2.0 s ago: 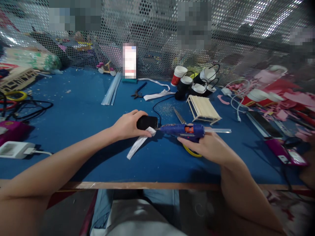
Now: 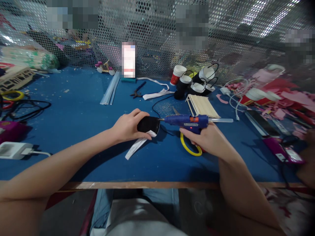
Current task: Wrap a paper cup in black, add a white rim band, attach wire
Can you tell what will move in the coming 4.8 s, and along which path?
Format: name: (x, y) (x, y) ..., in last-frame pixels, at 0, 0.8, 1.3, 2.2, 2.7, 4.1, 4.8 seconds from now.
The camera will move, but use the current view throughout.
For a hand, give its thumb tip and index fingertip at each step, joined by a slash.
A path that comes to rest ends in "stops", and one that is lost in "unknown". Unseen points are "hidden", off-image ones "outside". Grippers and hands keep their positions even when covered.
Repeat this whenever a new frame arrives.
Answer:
black-wrapped paper cup: (149, 125) (148, 124) (149, 125) (147, 122) (148, 120) (147, 121) (156, 121)
white paper strip: (138, 144) (139, 143) (139, 143) (140, 141) (140, 141) (141, 140) (158, 131)
blue hot glue gun: (190, 123) (191, 124) (191, 122) (194, 120) (190, 112) (207, 101) (205, 105)
left hand: (151, 139)/(149, 116) (151, 137)/(149, 115) (152, 139)/(150, 116) (152, 136)/(148, 114) (152, 134)/(147, 111) (153, 134)/(148, 112) (151, 146)/(159, 110)
right hand: (182, 129)/(193, 139) (182, 131)/(193, 141) (182, 129)/(192, 138) (183, 130)/(188, 134) (184, 122)/(188, 128) (194, 103)/(197, 103) (170, 125)/(169, 127)

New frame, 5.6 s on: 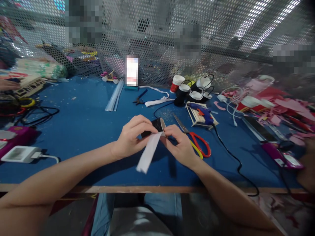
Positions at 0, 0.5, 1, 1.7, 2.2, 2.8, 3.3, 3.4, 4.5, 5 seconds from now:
black-wrapped paper cup: (155, 128) (150, 135) (148, 137) (147, 142) (148, 139) (151, 134) (151, 133) (153, 131) (148, 143) (148, 141)
white paper strip: (150, 149) (147, 121) (149, 120) (153, 128) (154, 124) (158, 128) (158, 132) (156, 139) (154, 133) (155, 131)
left hand: (156, 136)/(157, 133) (153, 125)/(152, 127) (155, 125)/(150, 125) (157, 128)/(151, 127) (157, 128)/(159, 132) (160, 137)/(158, 129) (159, 139)/(157, 133) (158, 139)/(157, 138) (158, 135)/(159, 138) (156, 125)/(158, 136)
right hand: (163, 138)/(163, 140) (162, 143)/(160, 143) (161, 146)/(160, 147) (160, 151)/(160, 153) (161, 147)/(158, 143) (160, 143)/(161, 145) (160, 142)/(160, 144) (160, 142)/(160, 143) (159, 149)/(160, 151) (160, 145)/(160, 147)

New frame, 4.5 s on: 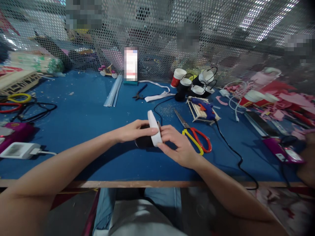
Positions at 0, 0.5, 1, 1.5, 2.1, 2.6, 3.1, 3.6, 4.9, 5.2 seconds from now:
black-wrapped paper cup: (148, 138) (148, 136) (150, 137) (150, 136) (151, 138) (150, 135) (151, 132) (157, 146) (152, 133) (151, 133)
white paper strip: (155, 128) (155, 127) (156, 126) (157, 129) (157, 128) (156, 128) (147, 131) (156, 144) (157, 130) (157, 130)
left hand: (158, 130)/(159, 134) (156, 120)/(159, 132) (160, 127)/(159, 131) (161, 132)/(158, 130) (157, 121)/(162, 131) (152, 115)/(164, 131) (147, 117)/(158, 125) (160, 148)/(163, 137) (157, 128)/(158, 120) (156, 125)/(157, 126)
right hand: (159, 145)/(160, 146) (160, 141)/(161, 142) (159, 140)/(160, 142) (160, 137)/(163, 143) (165, 133)/(165, 141) (180, 127)/(165, 132) (165, 160)/(164, 133) (165, 136)/(161, 134) (159, 135)/(162, 139) (159, 135)/(163, 139)

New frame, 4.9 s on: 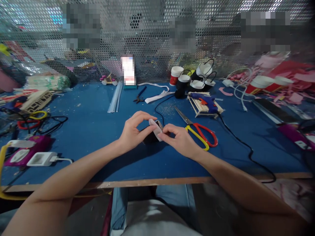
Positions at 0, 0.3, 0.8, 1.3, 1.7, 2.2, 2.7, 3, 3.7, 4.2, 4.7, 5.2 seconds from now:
black-wrapped paper cup: (152, 133) (151, 133) (156, 126) (154, 124) (150, 121) (151, 123) (149, 120) (150, 119) (151, 121) (148, 118) (149, 119) (151, 121)
white paper strip: (157, 129) (156, 129) (166, 120) (168, 125) (164, 135) (162, 130) (159, 126) (159, 125) (160, 129) (156, 124) (157, 125) (158, 129)
blue hot glue gun: (207, 102) (207, 102) (207, 102) (207, 102) (207, 102) (207, 102) (207, 102) (205, 98) (212, 89) (196, 117) stops
left hand: (156, 127)/(156, 120) (154, 125)/(155, 126) (163, 142)/(159, 122) (158, 135)/(156, 115) (158, 128)/(152, 114) (156, 125)/(154, 117) (157, 129)/(151, 113) (156, 128)/(149, 111) (154, 130)/(151, 112) (152, 127)/(147, 111) (153, 128)/(148, 112) (152, 129)/(151, 114)
right hand: (160, 134)/(164, 138) (160, 134)/(164, 138) (165, 127)/(168, 132) (171, 126)/(168, 118) (168, 132)/(157, 130) (169, 130)/(156, 125) (184, 114)/(177, 107) (206, 103)/(209, 102) (201, 100)/(206, 102) (184, 126)/(187, 123) (186, 128)/(184, 125) (187, 127)/(187, 124)

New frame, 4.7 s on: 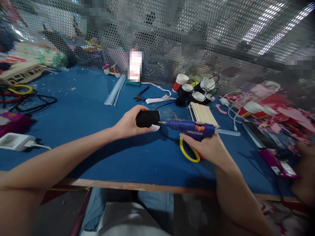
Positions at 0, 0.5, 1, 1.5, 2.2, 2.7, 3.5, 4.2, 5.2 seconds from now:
black-wrapped paper cup: (148, 119) (150, 122) (152, 126) (151, 124) (149, 119) (149, 120) (152, 125) (149, 120) (150, 122)
white paper strip: (155, 128) (156, 132) (156, 135) (157, 133) (156, 128) (156, 129) (157, 134) (156, 128) (157, 131)
left hand: (151, 129)/(148, 112) (150, 131)/(152, 115) (150, 132)/(155, 118) (151, 132)/(154, 116) (152, 130)/(149, 112) (152, 131)/(149, 113) (152, 134)/(153, 117) (152, 130)/(149, 114) (153, 133)/(150, 115)

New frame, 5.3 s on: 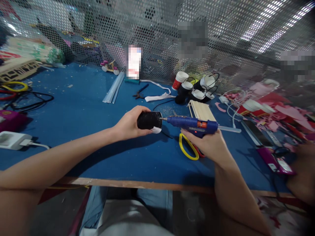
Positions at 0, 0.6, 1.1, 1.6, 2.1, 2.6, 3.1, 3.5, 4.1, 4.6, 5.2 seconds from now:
black-wrapped paper cup: (150, 121) (150, 121) (149, 117) (150, 119) (148, 117) (148, 120) (152, 122) (150, 127) (146, 132) (144, 135) (148, 128)
white paper strip: (157, 130) (155, 131) (155, 128) (156, 130) (156, 127) (156, 126) (160, 118) (151, 122) (152, 126) (152, 129) (155, 128)
blue hot glue gun: (196, 125) (204, 111) (195, 111) (209, 103) (206, 110) (208, 115) stops
left hand: (152, 132)/(150, 113) (149, 129)/(151, 113) (149, 126)/(151, 109) (150, 127)/(151, 111) (152, 129)/(149, 109) (155, 126)/(150, 116) (156, 136)/(154, 110) (152, 121)/(149, 123) (154, 121)/(147, 123) (154, 125)/(157, 125) (156, 134)/(155, 116)
right hand: (184, 133)/(184, 128) (192, 120)/(194, 122) (187, 119)/(188, 123) (203, 109)/(201, 116) (203, 110)/(210, 115) (163, 130)/(158, 124) (165, 128)/(165, 130) (160, 135)/(162, 138) (158, 141)/(159, 144) (158, 146)/(158, 148) (157, 139)/(155, 140)

